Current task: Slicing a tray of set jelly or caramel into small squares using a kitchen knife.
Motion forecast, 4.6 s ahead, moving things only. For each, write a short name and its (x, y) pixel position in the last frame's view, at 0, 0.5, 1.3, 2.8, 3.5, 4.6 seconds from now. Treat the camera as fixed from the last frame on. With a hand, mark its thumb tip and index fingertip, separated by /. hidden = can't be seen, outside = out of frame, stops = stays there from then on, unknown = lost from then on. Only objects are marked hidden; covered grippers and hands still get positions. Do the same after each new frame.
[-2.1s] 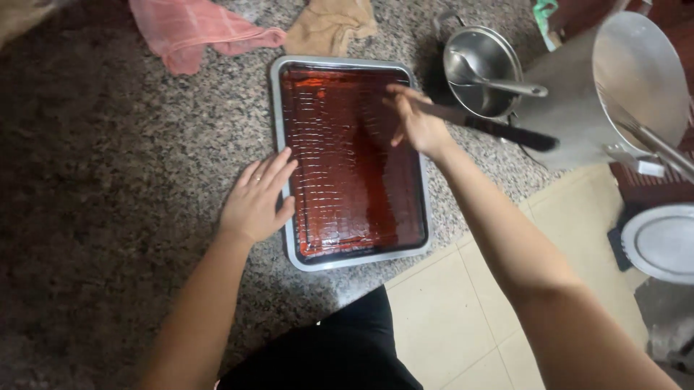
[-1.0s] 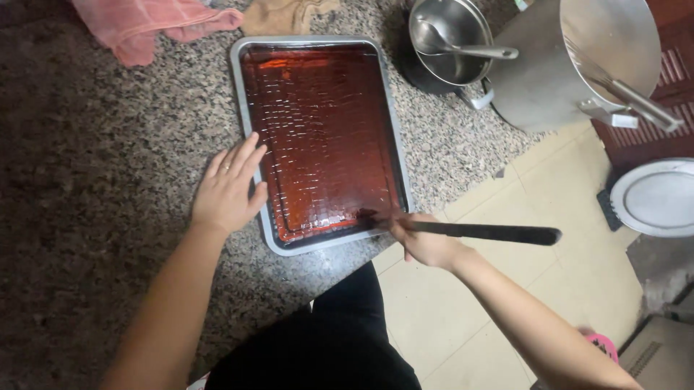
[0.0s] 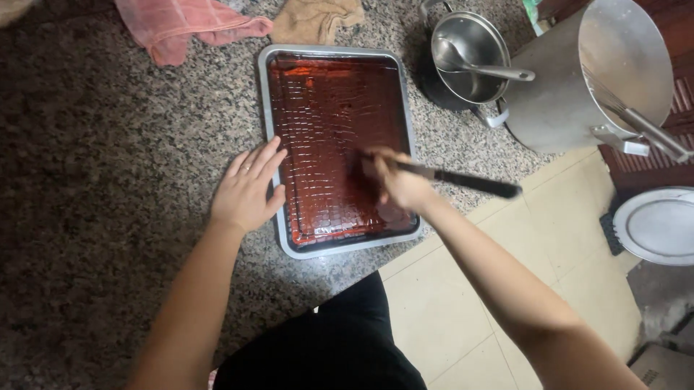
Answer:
long kitchen knife with black handle: (442, 175) (496, 200) (441, 69) (437, 56) (476, 216) (457, 77)
right hand: (379, 159)/(370, 155) (417, 175)/(401, 170) (378, 65)/(372, 61) (380, 56)/(375, 52) (406, 211)/(398, 220) (395, 78)/(384, 76)

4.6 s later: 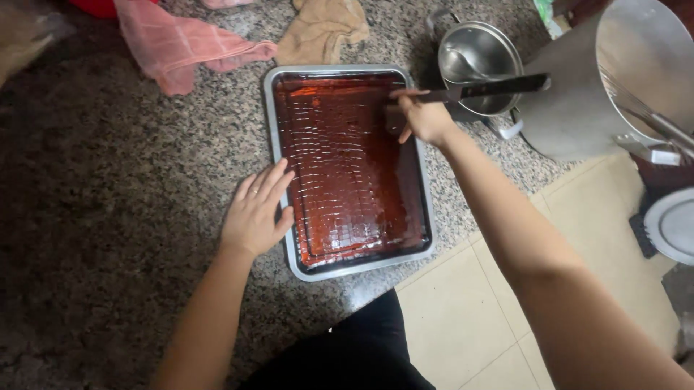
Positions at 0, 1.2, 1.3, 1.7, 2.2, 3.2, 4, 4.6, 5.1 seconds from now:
long kitchen knife with black handle: (466, 92) (475, 81) (467, 65) (476, 92) (504, 243) (470, 70) (500, 238) (478, 89) (477, 112)
right hand: (403, 97)/(393, 95) (408, 72)/(402, 69) (405, 69)/(399, 64) (411, 106)/(402, 109) (433, 236)/(417, 234) (408, 78)/(401, 75) (427, 232)/(412, 233) (413, 79)/(406, 75) (414, 110)/(404, 108)

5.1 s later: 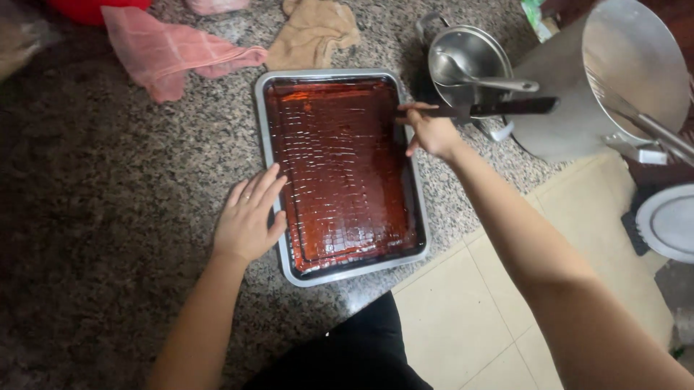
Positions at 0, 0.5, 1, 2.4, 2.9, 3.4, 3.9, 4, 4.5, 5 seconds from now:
long kitchen knife with black handle: (475, 110) (482, 218) (492, 274) (485, 209) (439, 81) (454, 182) (463, 271) (462, 269) (453, 279) (472, 248)
metal tray of red-brown jelly: (342, 175) (342, 175) (345, 169) (328, 162) (319, 153) (326, 161) stops
left hand: (282, 213)/(282, 177) (277, 208)/(280, 173) (275, 206)/(278, 172) (354, 264)/(369, 249) (362, 259)/(377, 243) (360, 260)/(377, 241) (361, 260)/(376, 242) (362, 255)/(382, 243) (364, 260)/(380, 241) (365, 261)/(382, 244)
right hand: (412, 110)/(402, 109) (423, 196)/(410, 187) (430, 240)/(417, 232) (425, 160)/(412, 151) (388, 70)/(383, 65) (401, 153)/(392, 147) (403, 225)/(392, 218) (403, 227)/(392, 218) (394, 233)/(386, 223) (403, 234)/(392, 231)

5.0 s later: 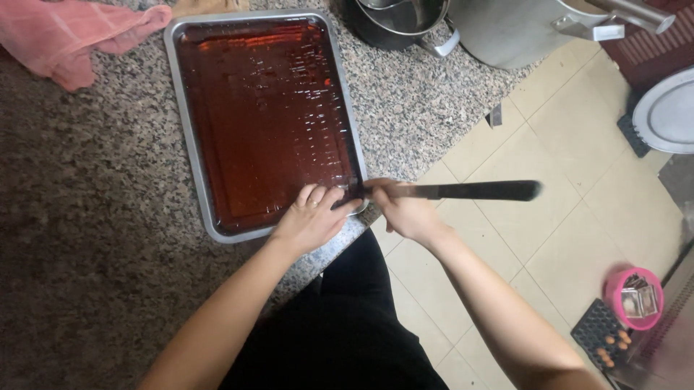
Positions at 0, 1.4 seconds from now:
long kitchen knife with black handle: (450, 192) (431, 209)
left hand: (343, 221)/(358, 201) (342, 223)/(345, 207)
right hand: (376, 188)/(366, 186) (365, 186)/(352, 179)

